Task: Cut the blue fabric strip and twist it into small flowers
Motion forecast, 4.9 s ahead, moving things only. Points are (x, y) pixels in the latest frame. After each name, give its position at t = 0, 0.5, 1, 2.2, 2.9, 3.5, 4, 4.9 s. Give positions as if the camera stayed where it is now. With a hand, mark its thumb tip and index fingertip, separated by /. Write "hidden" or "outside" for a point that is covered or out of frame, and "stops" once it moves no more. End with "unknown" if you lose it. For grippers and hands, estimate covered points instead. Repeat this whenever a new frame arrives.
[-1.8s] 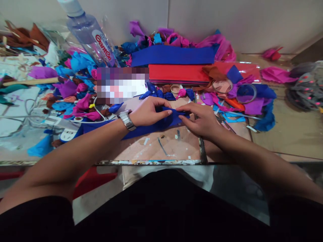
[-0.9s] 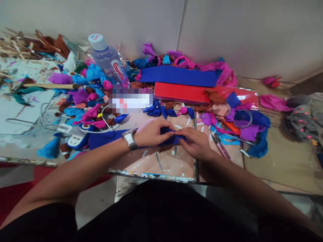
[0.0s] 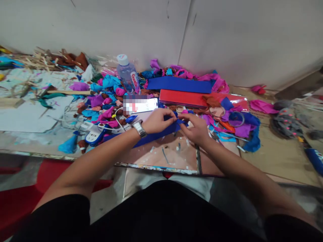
blue fabric strip: (151, 138) (150, 140) (168, 133) (169, 134) (165, 136) (169, 134) stops
left hand: (176, 117)/(175, 120) (174, 122)/(174, 124) (175, 125)/(173, 126) stops
right hand: (180, 122)/(177, 117) (179, 127)/(175, 124) stops

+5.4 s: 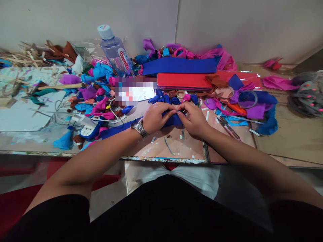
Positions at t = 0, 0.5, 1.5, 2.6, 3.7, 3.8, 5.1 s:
blue fabric strip: (172, 122) (172, 122) (172, 123) (173, 123) (174, 120) (174, 120) (153, 132)

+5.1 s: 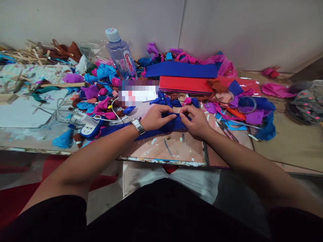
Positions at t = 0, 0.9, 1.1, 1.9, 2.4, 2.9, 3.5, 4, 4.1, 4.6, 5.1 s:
right hand: (180, 115)/(181, 117) (178, 116)/(176, 115) stops

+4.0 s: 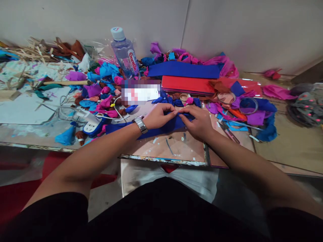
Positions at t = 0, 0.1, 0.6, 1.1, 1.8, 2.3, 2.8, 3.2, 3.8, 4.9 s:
blue fabric strip: (154, 132) (154, 133) (154, 134) (154, 134) (155, 134) (154, 133) (154, 133) (154, 133) (155, 133) (175, 125)

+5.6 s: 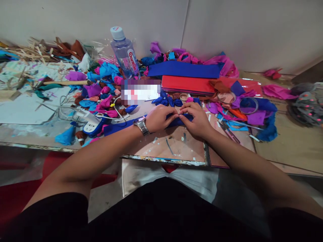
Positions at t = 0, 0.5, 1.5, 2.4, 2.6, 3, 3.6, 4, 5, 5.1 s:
blue fabric strip: (176, 123) (176, 124) (156, 131) (155, 131) (154, 132) (154, 132) (155, 133) (157, 132) (175, 125) (175, 124)
left hand: (179, 116)/(178, 117) (178, 118)/(179, 117) (174, 116)/(174, 117) (168, 115)/(175, 116) (169, 117)/(175, 116) (176, 115)/(174, 119) stops

